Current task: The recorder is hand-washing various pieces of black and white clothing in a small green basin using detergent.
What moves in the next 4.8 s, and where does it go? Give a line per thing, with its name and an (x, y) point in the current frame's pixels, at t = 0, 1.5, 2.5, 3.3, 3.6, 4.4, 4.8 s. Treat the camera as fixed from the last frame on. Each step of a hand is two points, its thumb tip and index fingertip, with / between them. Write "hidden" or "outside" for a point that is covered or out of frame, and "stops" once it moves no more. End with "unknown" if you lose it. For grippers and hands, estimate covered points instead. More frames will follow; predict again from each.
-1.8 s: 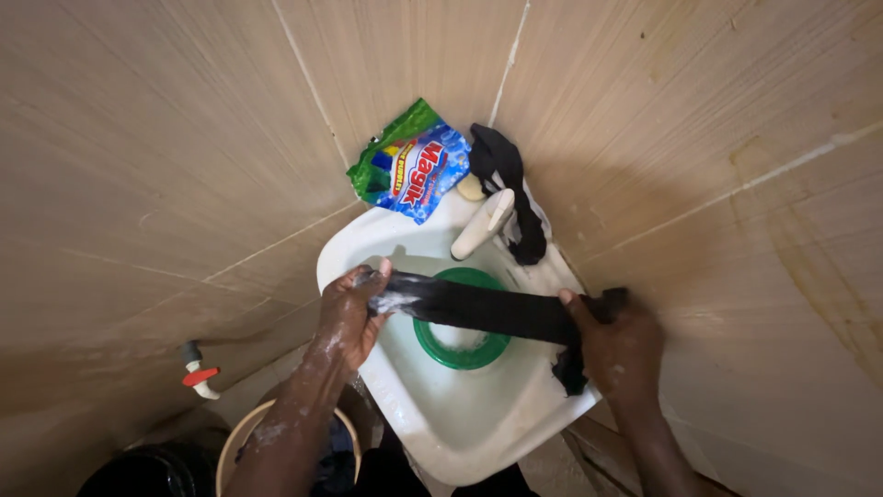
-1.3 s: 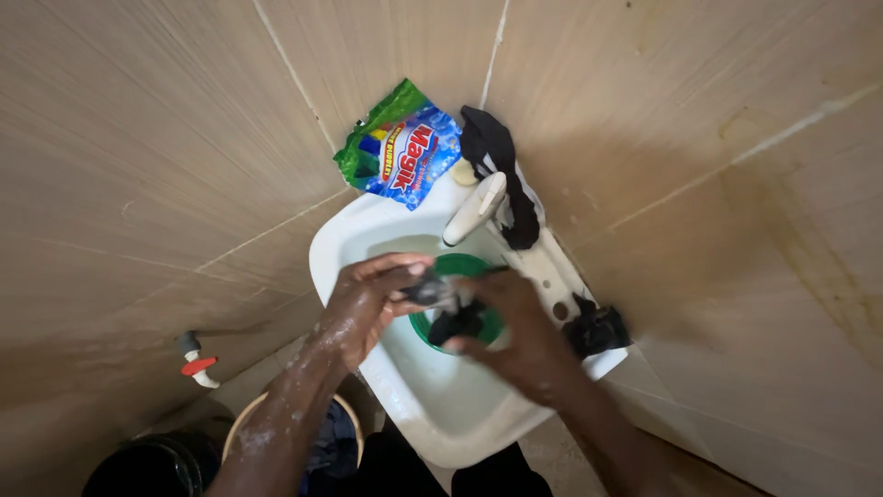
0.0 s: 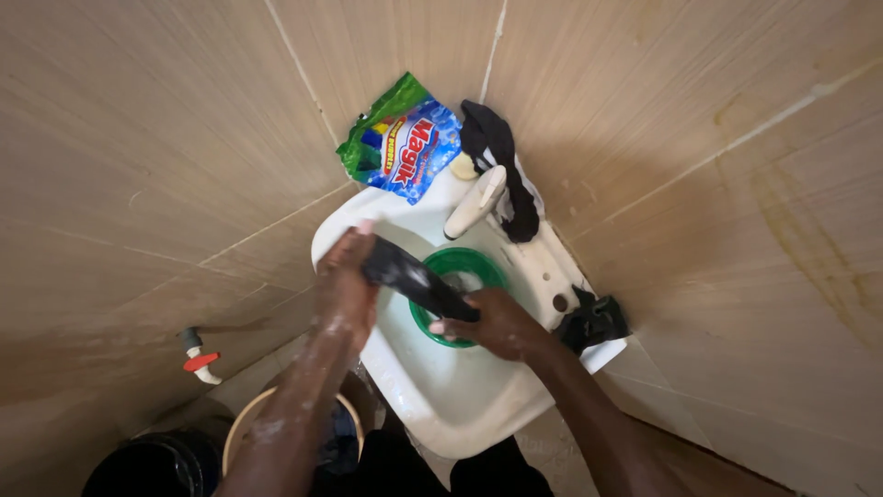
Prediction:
black sock: (418, 283) hidden (437, 302) hidden hidden (454, 310) (471, 272)
left hand: (365, 229)/(378, 233) (473, 296)/(470, 278) (424, 270)/(432, 266) (431, 277)/(450, 288) (442, 297)/(453, 296) (426, 278)/(444, 288) (433, 253)/(451, 274)
right hand: (436, 332)/(463, 334) (456, 300)/(467, 282) (432, 299)/(430, 294) (466, 291)/(464, 291) (457, 286)/(457, 289) (462, 248)/(471, 263) (507, 200)/(509, 203)

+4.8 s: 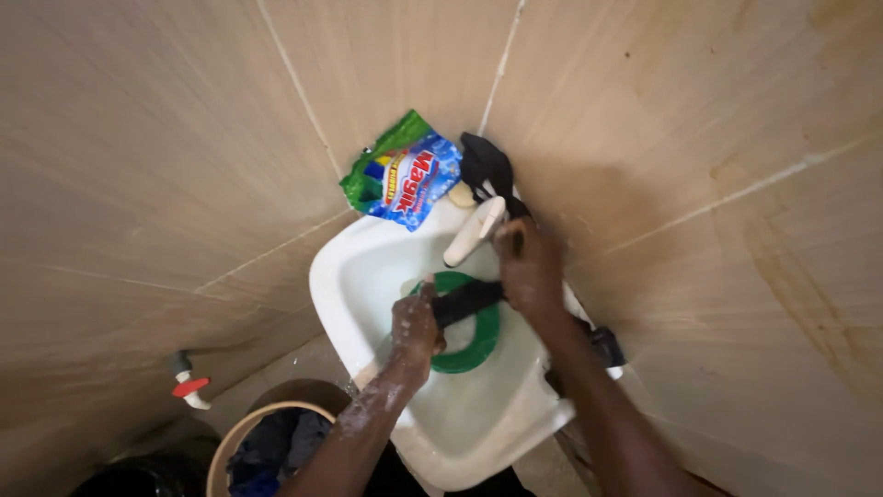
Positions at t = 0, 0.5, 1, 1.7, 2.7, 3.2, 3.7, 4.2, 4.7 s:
black sock: (466, 300) (453, 335) (501, 356) (488, 279) (525, 303) (498, 350) (490, 359) (471, 352) (482, 337)
small green basin: (454, 323) (454, 323) (454, 346) (416, 328) (445, 304) (451, 320) (462, 315) (453, 307) (465, 306)
white tap handle: (490, 217) (490, 217) (490, 217) (496, 213) (509, 224) stops
left hand: (430, 280)/(446, 300) (420, 303)/(437, 293) (420, 273)/(417, 293) (388, 278)/(393, 292) (400, 269)/(412, 271) (418, 264)/(426, 268) (418, 259)/(426, 262) (396, 267)/(402, 271) (398, 268)/(398, 269)
right hand: (502, 230)/(504, 233) (465, 389)/(465, 359) (473, 333)/(466, 329) (488, 236)/(498, 251) (514, 262)/(528, 268) (490, 310)/(493, 324) (491, 324)/(501, 309) (466, 317)/(478, 309) (453, 326)/(486, 298)

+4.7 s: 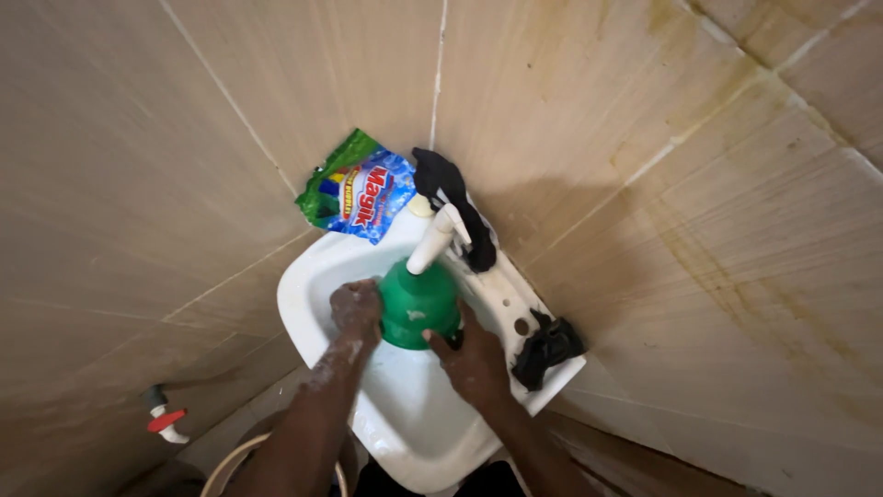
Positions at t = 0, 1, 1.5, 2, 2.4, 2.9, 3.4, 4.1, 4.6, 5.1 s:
black sock: (455, 340) (452, 375) (425, 382) (432, 370) (438, 374) (501, 355) (471, 334) (453, 394) (429, 365) (445, 367)
small green basin: (418, 304) (421, 308) (415, 319) (419, 308) (422, 316) (451, 328) (412, 286) (426, 332) (405, 305) (420, 315)
left hand: (373, 283)/(373, 284) (420, 343)/(432, 325) (365, 297)/(365, 286) (370, 294)/(367, 289) (365, 292)/(367, 281) (399, 280)/(412, 281) (428, 256)/(430, 247) (384, 290)/(400, 296) (378, 288)/(382, 278) (387, 297)/(387, 296)
right hand: (425, 332)/(457, 303) (439, 312)/(448, 362) (435, 341)/(431, 356) (441, 339)/(440, 347) (444, 341)/(441, 347) (474, 348)/(501, 320) (451, 328)/(486, 256) (459, 345)/(462, 350) (428, 332)/(425, 339) (448, 327)/(447, 344)

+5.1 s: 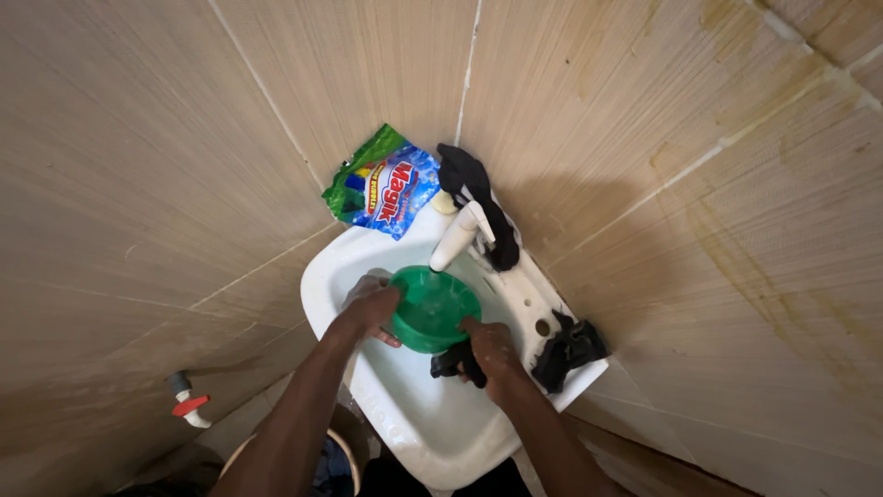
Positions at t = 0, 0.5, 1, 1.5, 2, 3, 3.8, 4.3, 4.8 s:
black sock: (457, 362) (471, 359) (454, 332) (438, 307) (424, 284) hidden (497, 332) (498, 314) (499, 300)
small green basin: (433, 309) (420, 294) (416, 331) (419, 298) (370, 304) (400, 306) (456, 316) (442, 350) (452, 317)
left hand: (400, 289)/(400, 289) (387, 279)/(380, 277) (391, 315)/(372, 337) (428, 329)/(426, 307) (345, 296)/(340, 292) (378, 300)/(373, 302) (433, 275)/(440, 282) (434, 275)/(446, 283) (416, 269)/(416, 278)
right hand: (461, 322)/(459, 339) (459, 332)/(453, 338) (452, 317)/(449, 325) (429, 307)/(414, 291) (439, 269)/(418, 263) (474, 298)/(465, 318) (482, 318)/(502, 319) (446, 286)/(471, 287) (485, 299)/(495, 306)

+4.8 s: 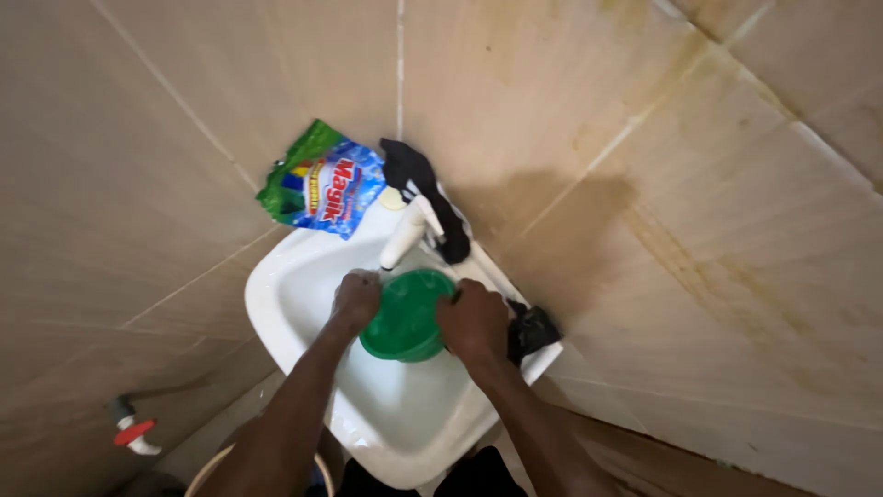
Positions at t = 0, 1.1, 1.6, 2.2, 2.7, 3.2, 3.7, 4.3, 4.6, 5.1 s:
black sock: (455, 295) (458, 320) (468, 291) (489, 286) (429, 359) hidden hidden hidden hidden hidden
small green basin: (408, 316) (412, 333) (396, 301) (392, 291) (392, 291) (398, 291) (397, 298) (395, 306) stops
bunch of black and white socks: (428, 199) (428, 199) (428, 199) (447, 224) (387, 314) (380, 284) (371, 295) (372, 305) stops
left hand: (374, 272)/(376, 281) (387, 273)/(396, 276) (352, 295)/(356, 286) (356, 274)/(349, 267) (385, 305)/(391, 295) (364, 297)/(362, 280) (370, 301)/(359, 291) (355, 306)/(360, 304) (356, 306)/(359, 302) (350, 306)/(354, 294)
right hand: (441, 296)/(452, 302) (437, 323)/(455, 329) (452, 280)/(466, 261) (466, 272)/(476, 251) (410, 327)/(407, 325) (379, 309)/(380, 288) (370, 301)/(389, 295) (366, 317)/(380, 286) (382, 302)/(388, 296) (369, 319)/(385, 286)

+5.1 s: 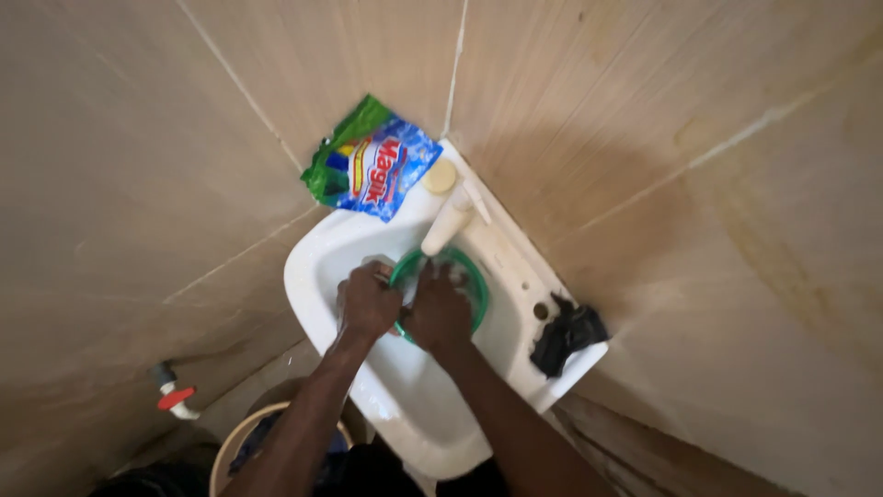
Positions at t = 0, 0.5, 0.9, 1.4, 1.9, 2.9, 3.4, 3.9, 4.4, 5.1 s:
small green basin: (439, 294) (438, 291) (439, 286) (448, 290) (448, 290) (448, 290) (448, 290) (448, 290) (438, 294) (457, 317)
bunch of black and white socks: (416, 287) (417, 286) (414, 271) (410, 303) (424, 300) (429, 320) (427, 314) (417, 303) (379, 307) (351, 305)
left hand: (393, 291)/(396, 279) (395, 284)/(396, 275) (397, 279)/(395, 271) (407, 269)/(451, 269) (411, 284)/(442, 277) (404, 268)/(440, 268) (404, 276)/(462, 267) (416, 273)/(448, 272) (372, 274)/(377, 266) (349, 266)/(349, 262)
right hand: (410, 304)/(426, 271) (416, 286)/(428, 263) (414, 283)/(421, 267) (394, 303)/(400, 270) (420, 278)/(425, 277) (432, 284)/(422, 281) (396, 320)/(415, 289) (421, 287)/(425, 271) (458, 317)/(455, 313) (490, 342)/(518, 284)

